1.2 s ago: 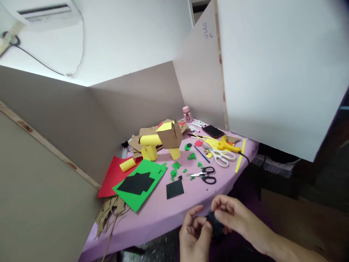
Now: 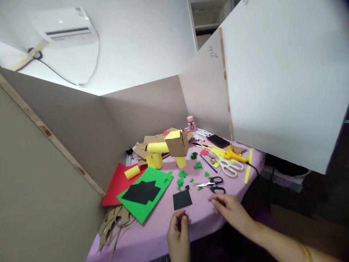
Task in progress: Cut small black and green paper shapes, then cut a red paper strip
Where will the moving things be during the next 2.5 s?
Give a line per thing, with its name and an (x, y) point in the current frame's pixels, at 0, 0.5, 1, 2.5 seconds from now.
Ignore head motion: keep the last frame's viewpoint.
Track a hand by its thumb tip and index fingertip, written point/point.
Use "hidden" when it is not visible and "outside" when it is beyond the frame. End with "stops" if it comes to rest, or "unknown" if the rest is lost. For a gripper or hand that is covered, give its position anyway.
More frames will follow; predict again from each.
black paper square: (182, 199) (182, 199) (181, 199) (215, 220)
left hand: (187, 215)/(186, 214) (194, 224)/(197, 224) (189, 214)/(188, 200) unknown

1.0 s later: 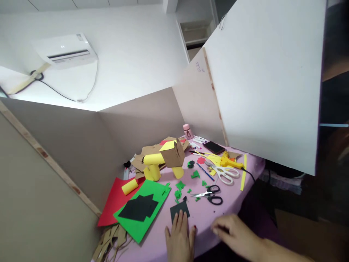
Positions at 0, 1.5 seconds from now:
black paper square: (179, 211) (212, 232)

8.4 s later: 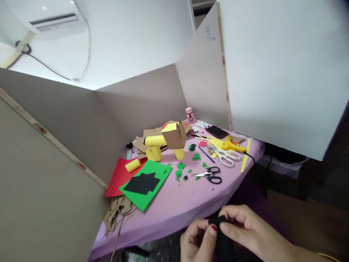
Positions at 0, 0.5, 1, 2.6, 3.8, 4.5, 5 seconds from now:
black paper square: (222, 234) (221, 235) (224, 241) (217, 226) (218, 224) (218, 225) (221, 227)
right hand: (218, 227)/(225, 235) (216, 227)/(224, 232) (217, 221)/(219, 228) (222, 214)/(225, 232) (221, 214)/(213, 207) (221, 216)/(216, 212) (220, 217)/(218, 217)

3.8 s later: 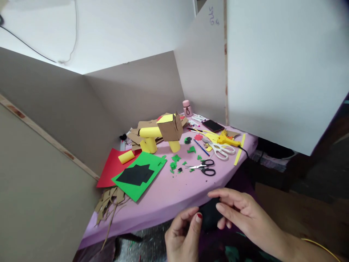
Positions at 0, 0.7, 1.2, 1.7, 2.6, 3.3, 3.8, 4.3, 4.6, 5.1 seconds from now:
black paper square: (210, 214) (210, 215) (212, 216) (210, 219) (213, 226) (203, 225) (210, 235) (184, 216) (207, 226) (192, 207)
left hand: (201, 215)/(196, 212) (202, 218)/(198, 210) (206, 218)/(203, 212) (206, 215)/(207, 222) (208, 214)/(209, 222) (190, 205)/(192, 211) (198, 209)/(198, 233) (178, 200)/(179, 219) (190, 203)/(191, 222) (191, 204)/(191, 220)
right hand: (214, 204)/(206, 198) (214, 206)/(208, 203) (212, 207)/(210, 208) (211, 212)/(205, 206) (202, 221)/(222, 234) (205, 222)/(215, 233) (212, 227)/(227, 241) (211, 215)/(222, 231) (207, 221)/(221, 231) (209, 211)/(216, 224)

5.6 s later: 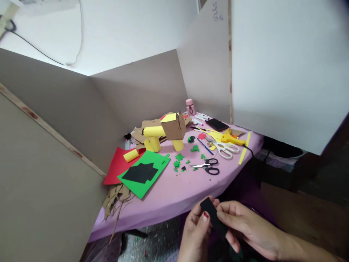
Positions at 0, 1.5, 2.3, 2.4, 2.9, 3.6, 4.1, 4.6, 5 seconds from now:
black paper square: (215, 218) (215, 221) (218, 223) (219, 223) (212, 207) (212, 207) (213, 207) (218, 216) (213, 212)
left hand: (206, 212)/(209, 199) (210, 212)/(212, 209) (212, 214)/(215, 221) (213, 215)/(216, 220) (202, 207)/(202, 210) (206, 208)/(202, 210) (205, 209)/(201, 203) (214, 214)/(215, 217) (209, 210)/(210, 217)
right hand: (213, 212)/(213, 225) (220, 254)/(201, 205) (215, 210)/(207, 207) (213, 207)/(214, 215) (217, 198)/(218, 202) (216, 200)/(221, 206) (217, 196)/(214, 195) (214, 207)/(208, 205) (211, 210)/(227, 222)

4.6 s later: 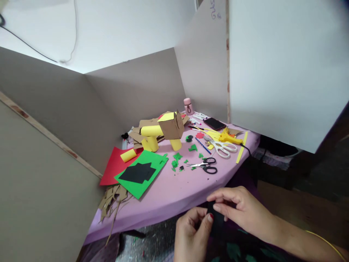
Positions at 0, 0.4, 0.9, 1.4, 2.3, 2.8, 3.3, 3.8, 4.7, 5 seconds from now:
black paper square: (216, 215) (211, 212) (202, 218) (209, 218) (212, 216) (218, 197) (213, 209) (215, 205) (212, 199) (208, 201)
left hand: (212, 214)/(213, 217) (207, 210)/(208, 216) (192, 203)/(191, 207) (203, 208)/(202, 214) (208, 208)/(208, 215) (213, 198)/(212, 204) (205, 197)/(205, 205) (208, 202)/(210, 214) (207, 198)/(211, 196) (209, 200)/(210, 198)
right hand: (212, 206)/(206, 204) (209, 210)/(225, 221) (210, 218)/(219, 229) (212, 212)/(222, 221) (208, 207)/(221, 217) (218, 188)/(224, 199) (217, 216)/(225, 222) (216, 197)/(222, 211) (217, 207)/(208, 191) (213, 206)/(206, 191)

